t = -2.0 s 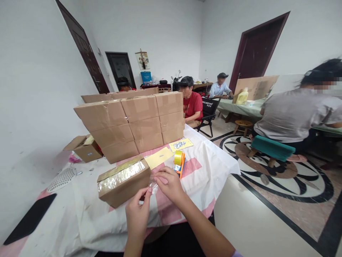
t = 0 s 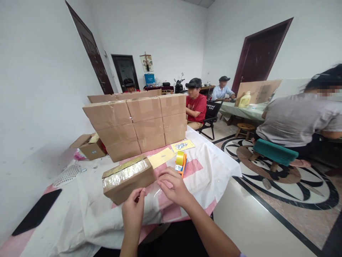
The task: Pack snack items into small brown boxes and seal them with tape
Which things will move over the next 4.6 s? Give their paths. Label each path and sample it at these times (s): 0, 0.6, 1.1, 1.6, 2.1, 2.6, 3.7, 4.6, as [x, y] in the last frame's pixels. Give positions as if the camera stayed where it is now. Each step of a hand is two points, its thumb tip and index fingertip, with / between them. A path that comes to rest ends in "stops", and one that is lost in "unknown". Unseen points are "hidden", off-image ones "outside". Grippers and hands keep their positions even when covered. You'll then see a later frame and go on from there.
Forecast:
strip of clear tape: [152, 186] [148, 174] [143, 172] [140, 170] [140, 163] [143, 164] stops
left hand: [145, 189]/[144, 191] [140, 189]/[141, 199] [138, 189]/[138, 201] [135, 187]/[137, 187] [140, 176]/[141, 168] [145, 177]/[147, 169] [148, 176]/[145, 167] [150, 176]/[146, 167]
right hand: [159, 182]/[157, 184] [156, 160]/[156, 163] [148, 155]/[148, 158] [145, 152]/[147, 155] [139, 155]/[141, 158] [139, 158]/[140, 159] [141, 158]/[142, 155] [143, 162]/[143, 155]

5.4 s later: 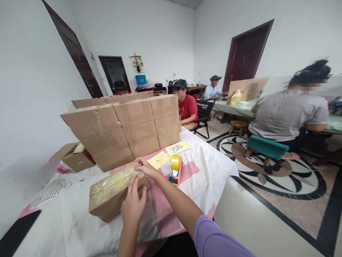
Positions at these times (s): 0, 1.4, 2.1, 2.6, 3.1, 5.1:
small brown cardboard box: [116, 192] [125, 192] [182, 139] [188, 131] [188, 131] hidden
left hand: [143, 187]/[139, 176] [137, 211]/[134, 198] [145, 212]/[146, 200] [146, 209]/[149, 192] unknown
right hand: [135, 170]/[135, 162] [138, 223]/[142, 181] [188, 162]/[204, 145] [189, 139]/[196, 129] [190, 158]/[193, 151] [189, 158]/[191, 155]

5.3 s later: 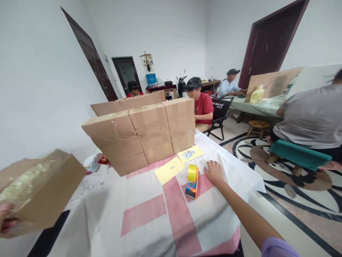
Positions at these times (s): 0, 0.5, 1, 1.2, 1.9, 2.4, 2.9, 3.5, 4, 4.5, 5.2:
small brown cardboard box: hidden [115, 202] [159, 215] [152, 198] [151, 188] [151, 188] [151, 188] [151, 188] [151, 191] [152, 184] [153, 183]
pastel blue and pink soft packet: [92, 163] [92, 163] [92, 163] [92, 163] [92, 163] [89, 159] [70, 166] [131, 181] [133, 171] [150, 184] [150, 184]

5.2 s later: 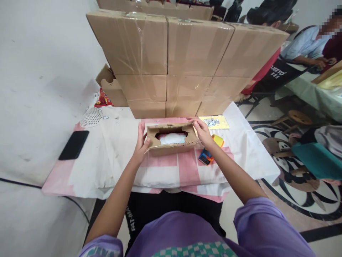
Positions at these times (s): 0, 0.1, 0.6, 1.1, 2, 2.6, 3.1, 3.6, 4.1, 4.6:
orange and blue tape dispenser with yellow roll: [211, 150] [211, 150] [211, 150] [214, 151] [205, 161] [231, 175] [211, 149] [213, 146] stops
strip of clear tape: hidden hidden hidden hidden [201, 179] [175, 185] [159, 177] [176, 185] [154, 147] [160, 135]
left hand: [149, 138]/[140, 123] [146, 139]/[152, 127] [145, 139]/[142, 124] [171, 148]/[176, 140] [209, 184]/[204, 185] [174, 186]/[172, 190] [158, 178]/[158, 174] [174, 188]/[175, 181] [155, 170]/[145, 156] [160, 153]/[156, 143]
right hand: [193, 122]/[186, 123] [191, 127]/[186, 133] [190, 139]/[192, 125] [219, 143]/[232, 140] [219, 165]/[204, 163] [259, 171]/[246, 175] [213, 138]/[211, 139] [175, 193]/[174, 189] [158, 134]/[163, 136] [150, 133]/[157, 122]

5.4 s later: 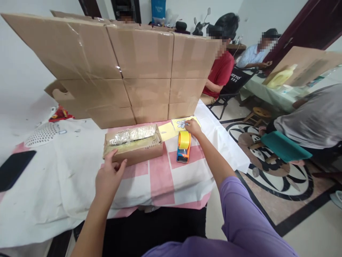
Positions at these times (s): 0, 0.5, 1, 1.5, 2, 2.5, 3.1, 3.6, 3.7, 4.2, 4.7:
small brown cardboard box: [133, 145] [133, 145] [135, 149] [132, 147] [132, 147] [132, 147] [144, 146] [135, 155] stops
small blue and white sticker: hidden hidden [190, 129] [170, 163] [190, 155] [185, 156] [171, 151] [155, 157] [154, 156] [153, 157] hidden
left hand: [126, 161]/[116, 151] [126, 161]/[116, 151] [130, 157]/[121, 148] [170, 166]/[171, 162] [175, 139]/[175, 141] [185, 122]/[182, 119] [139, 130]/[133, 133] [128, 144]/[124, 144] stops
right hand: [186, 126]/[185, 125] [187, 124]/[188, 124] [190, 132]/[191, 131] [178, 167]/[180, 167] [193, 156]/[196, 157] [189, 157]/[191, 160] [175, 151]/[177, 152] [158, 155]/[160, 155] [157, 155]/[158, 155] [156, 171]/[151, 160] [154, 172]/[153, 154]

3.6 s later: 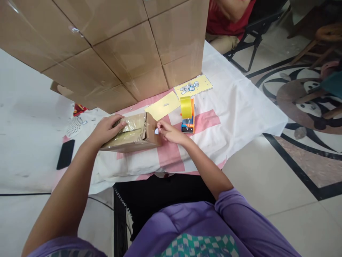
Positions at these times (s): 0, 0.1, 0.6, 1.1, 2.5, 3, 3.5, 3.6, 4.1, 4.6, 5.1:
small brown cardboard box: [133, 133] [133, 132] [134, 133] [133, 134] [261, 134] [220, 46] [218, 51] stops
open brown cardboard box: [67, 93] [67, 93] [67, 93] [67, 93] [67, 93] [67, 93] [67, 93] [67, 93] [60, 86] [45, 138] [104, 134]
small blue and white sticker: [157, 131] [156, 131] [155, 132] hidden hidden hidden [222, 59] stops
left hand: [125, 122]/[124, 123] [126, 123]/[125, 123] [126, 122]/[126, 122] [127, 122]/[127, 124] [131, 156]/[133, 146] unknown
right hand: [159, 129]/[160, 129] [158, 129]/[159, 129] [159, 144]/[152, 135] [158, 146]/[153, 129] [269, 151]/[328, 132] [211, 66]/[236, 45] [210, 119]/[212, 108] [210, 127]/[212, 117] [212, 128]/[212, 116] [148, 134]/[145, 112] [128, 139]/[131, 119]

